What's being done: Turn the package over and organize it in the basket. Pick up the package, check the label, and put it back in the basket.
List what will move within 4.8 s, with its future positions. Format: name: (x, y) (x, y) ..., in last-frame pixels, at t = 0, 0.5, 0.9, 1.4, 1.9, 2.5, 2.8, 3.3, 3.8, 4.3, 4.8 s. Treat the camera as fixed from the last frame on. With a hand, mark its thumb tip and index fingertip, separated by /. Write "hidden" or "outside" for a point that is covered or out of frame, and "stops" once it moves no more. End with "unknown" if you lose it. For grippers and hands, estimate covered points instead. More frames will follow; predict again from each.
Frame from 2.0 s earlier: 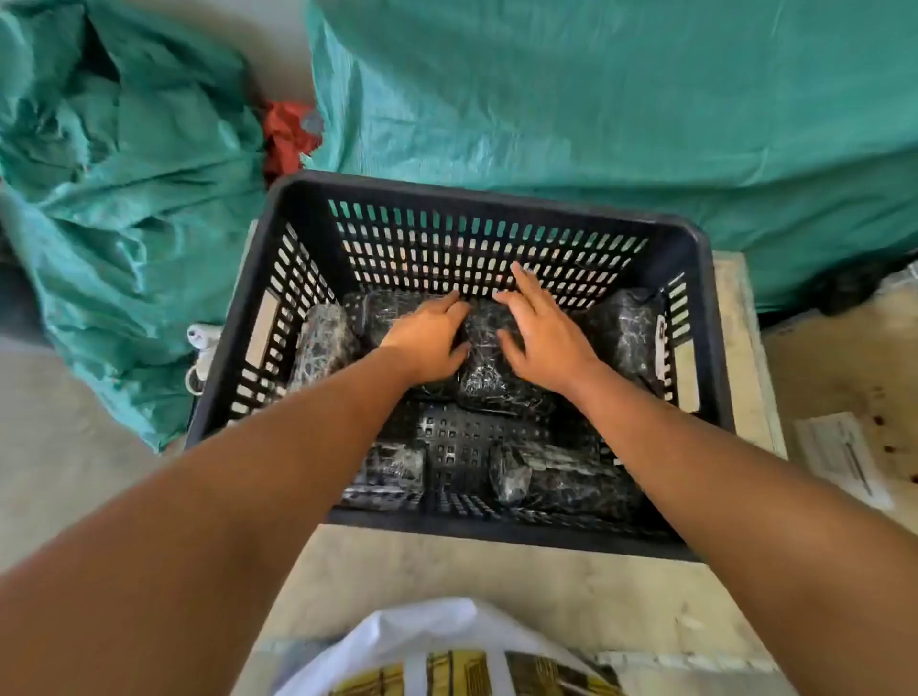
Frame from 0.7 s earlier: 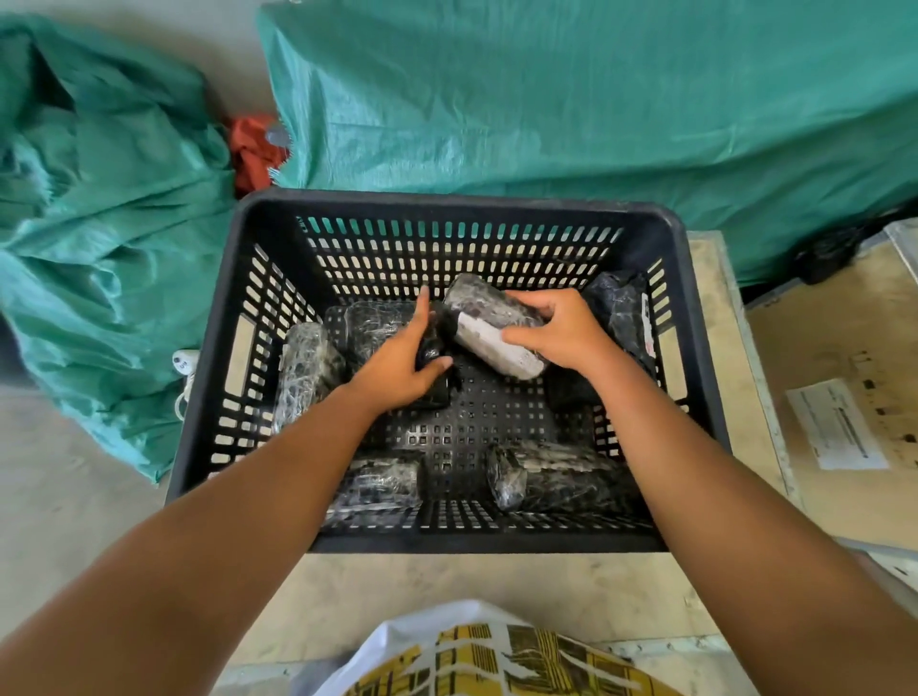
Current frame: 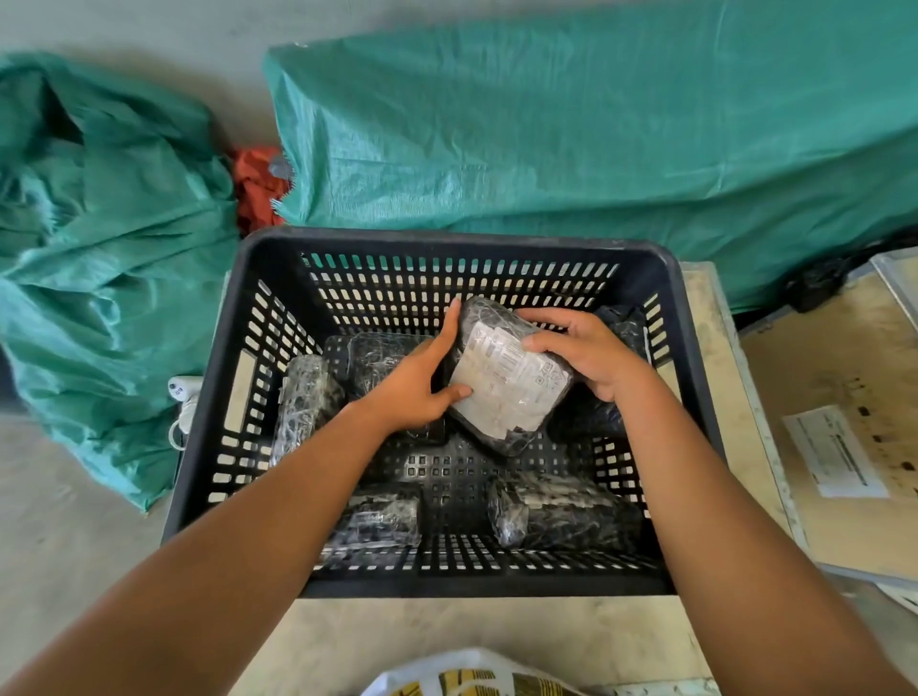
black plastic-wrapped package with white label: (509, 377) (507, 384) (498, 383) (504, 399) (504, 399) (504, 399) (504, 399) (504, 399) hidden hidden hidden
dark grey mailer package with shipping label: (610, 359) (610, 359) (610, 359) (610, 359) (547, 404) (618, 377) (658, 358) (578, 379) (516, 371) (508, 378) (499, 437)
left hand: (473, 388)/(456, 301) (488, 421)/(474, 342) (469, 412)/(458, 356) (458, 402)/(480, 360) (472, 427)/(494, 373) (558, 445)/(556, 336) (554, 394)/(587, 309) (503, 371)/(511, 278) (506, 403)/(483, 313) (503, 391)/(480, 326) (509, 546)/(534, 484)
right hand: (518, 343)/(512, 316) (505, 397)/(512, 334) (506, 391)/(517, 337) (568, 348)/(584, 311) (556, 401)/(599, 333) (598, 333)/(621, 294) (642, 267)/(639, 250) (604, 391)/(611, 292) (525, 406)/(540, 333) (526, 417)/(521, 349) (598, 551)/(577, 506)

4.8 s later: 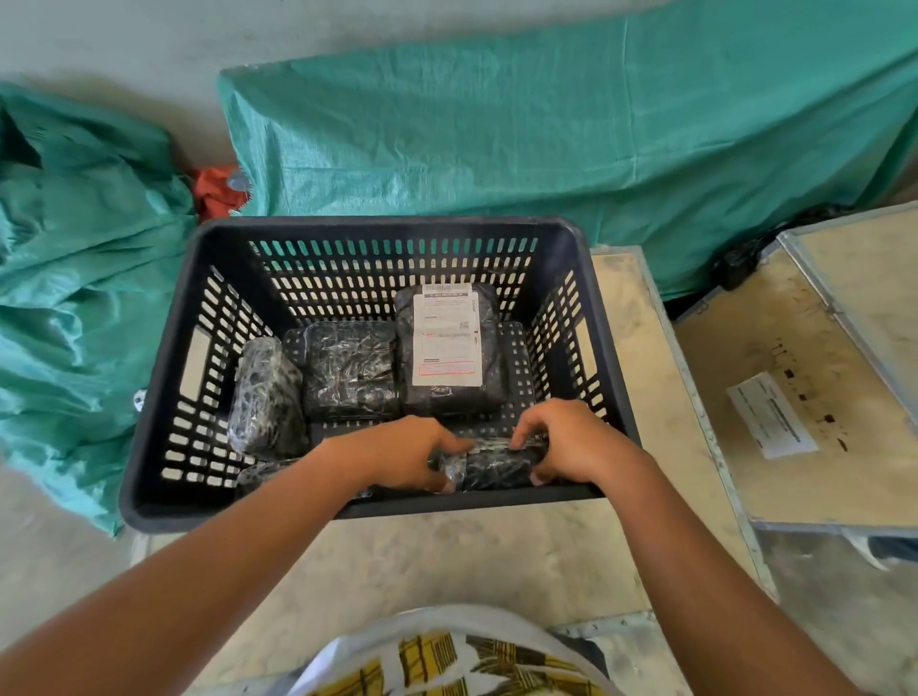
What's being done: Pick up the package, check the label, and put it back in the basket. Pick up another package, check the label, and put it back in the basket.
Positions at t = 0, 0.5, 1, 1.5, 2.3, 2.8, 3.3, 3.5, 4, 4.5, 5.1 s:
bubble-wrapped package with barcode label and handwritten marks: (495, 465) (495, 440) (455, 338) (463, 282) (441, 332) (449, 329) (425, 334) stops
black wrapped package with QR code label: (351, 370) (351, 370) (351, 370) (351, 370) (351, 370) (351, 370) (351, 370) (351, 370) (354, 360) (342, 352) (329, 321)
bubble-wrapped package with barcode label: (267, 397) (267, 397) (267, 397) (267, 397) (267, 397) (267, 397) (267, 397) (267, 397) (245, 396) (218, 395) (209, 420)
left hand: (450, 489)/(475, 437) (469, 448)/(503, 395) (403, 311)/(420, 251) (397, 261)/(409, 204) (436, 374)/(401, 293) (441, 372)/(412, 291) (263, 333)/(262, 286) (223, 362)/(219, 314) (199, 369)/(217, 316) (193, 366)/(216, 309) (216, 357)/(207, 293)
right hand: (528, 484)/(510, 448) (530, 415)/(513, 396) (492, 385)/(492, 318) (501, 303)/(500, 243) (453, 352)/(466, 294) (466, 347)/(479, 293) (359, 351)/(369, 302) (319, 386)/(303, 340) (354, 423)/(321, 369) (340, 400)/(320, 349) (335, 290)/(310, 248)

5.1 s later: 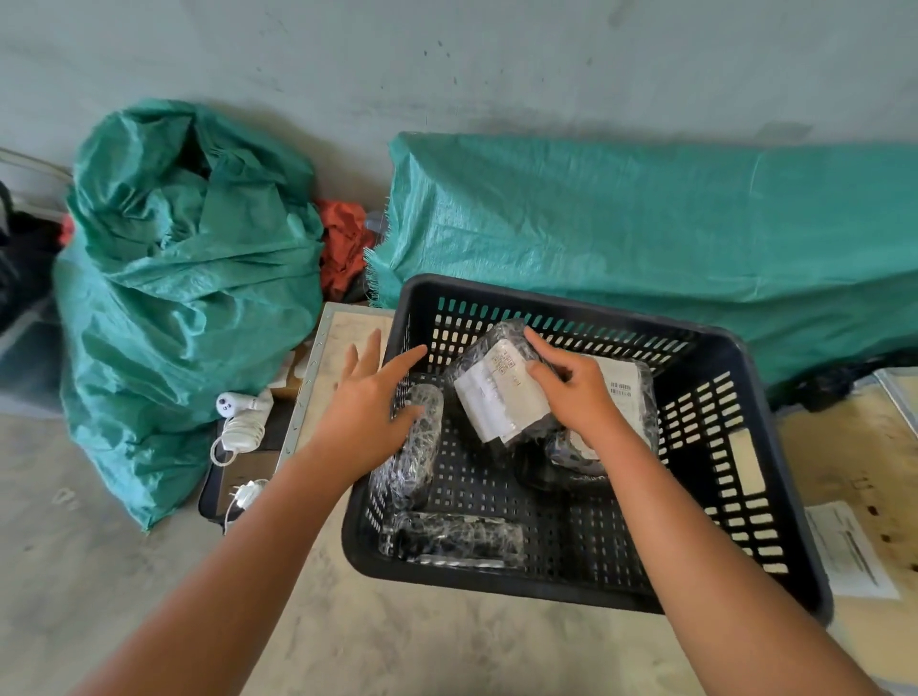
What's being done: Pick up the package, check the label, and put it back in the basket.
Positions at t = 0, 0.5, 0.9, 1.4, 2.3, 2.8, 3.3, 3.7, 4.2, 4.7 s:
black wrapped package with QR code label: (503, 386) (576, 389) (535, 372) (519, 381) (509, 401) (518, 395) (542, 351) (494, 403) (492, 393) (484, 405)
left hand: (416, 404)/(421, 344) (520, 393)/(547, 329) (494, 378)/(519, 329) (486, 391)/(500, 346) (474, 364)/(522, 335) (493, 323)/(509, 302) (522, 386)/(483, 308) (475, 424)/(463, 359) (469, 420)/(465, 360) (486, 452)/(459, 384)
right hand: (527, 361)/(524, 323) (621, 317)/(595, 287) (597, 349)/(596, 294) (540, 401)/(566, 333) (584, 366)/(585, 339) (577, 388)/(572, 331) (568, 382)/(595, 332) (518, 429)/(536, 378) (499, 439)/(525, 375) (493, 453)/(515, 393)

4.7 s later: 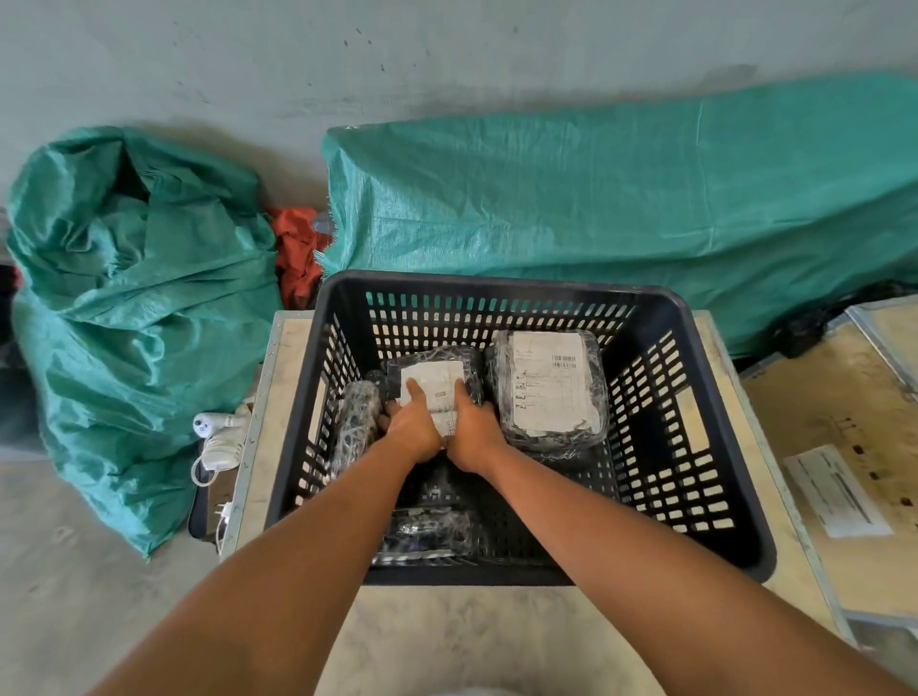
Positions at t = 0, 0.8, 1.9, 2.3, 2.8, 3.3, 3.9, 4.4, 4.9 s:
black wrapped package with QR code label: (435, 393) (434, 402) (436, 454) stops
bubble-wrapped package with barcode label: (354, 428) (354, 428) (326, 463) (325, 468) (369, 495) (586, 648) (427, 408) (435, 394) (441, 385)
left hand: (439, 440)/(407, 375) (431, 446)/(412, 386) (307, 445)/(296, 389) (304, 445)/(296, 388) (333, 442)/(318, 381) (432, 453)/(449, 377) (410, 391)/(408, 359) (422, 402)/(407, 357) (424, 413)/(407, 356)
right hand: (446, 441)/(465, 378) (452, 455)/(458, 402) (336, 465)/(341, 413) (363, 445)/(369, 412) (449, 407)/(430, 351) (552, 349)/(503, 309) (441, 416)/(456, 349) (442, 414)/(456, 357) (457, 423)/(458, 358)

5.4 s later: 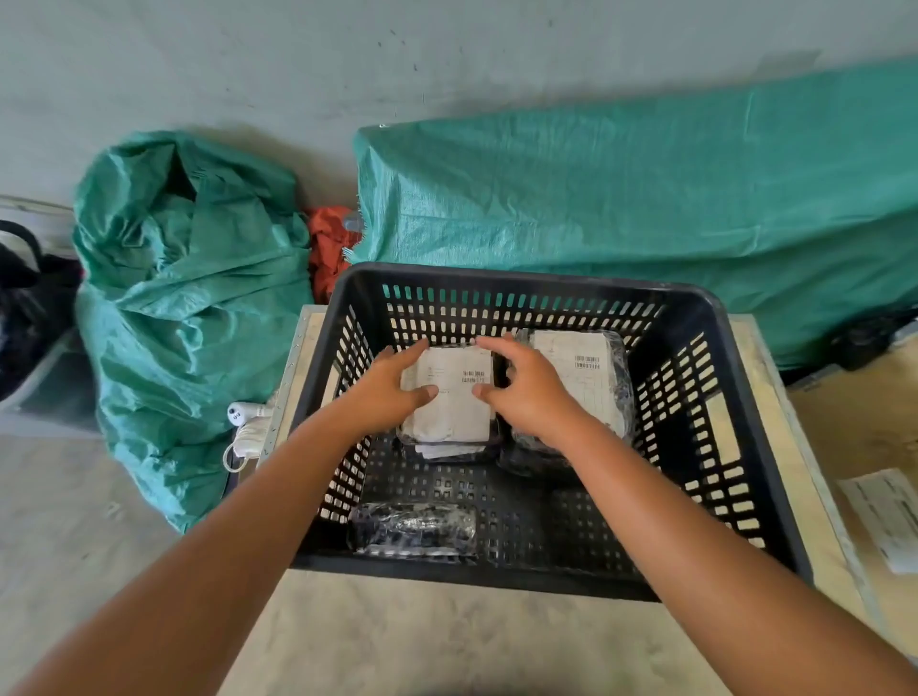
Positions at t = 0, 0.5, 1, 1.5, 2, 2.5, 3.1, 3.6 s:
bubble-wrapped package with barcode label: (450, 395) (456, 429) stops
bubble-wrapped package with barcode label: (413, 530) (425, 519) (423, 507) (454, 456) (460, 375) (448, 344) (452, 366) (455, 373)
left hand: (435, 387)/(425, 337) (405, 528)/(431, 477) (390, 517)/(424, 455) (406, 437)/(430, 390) (410, 399)/(423, 326) (415, 360)/(418, 291) (435, 377)/(430, 319) (442, 383)/(430, 323)
right hand: (472, 386)/(477, 335) (461, 540)/(440, 502) (459, 520)/(438, 486) (492, 415)/(477, 405) (543, 317)/(529, 288) (465, 396)/(482, 294) (454, 393)/(481, 327) (455, 396)/(481, 332)

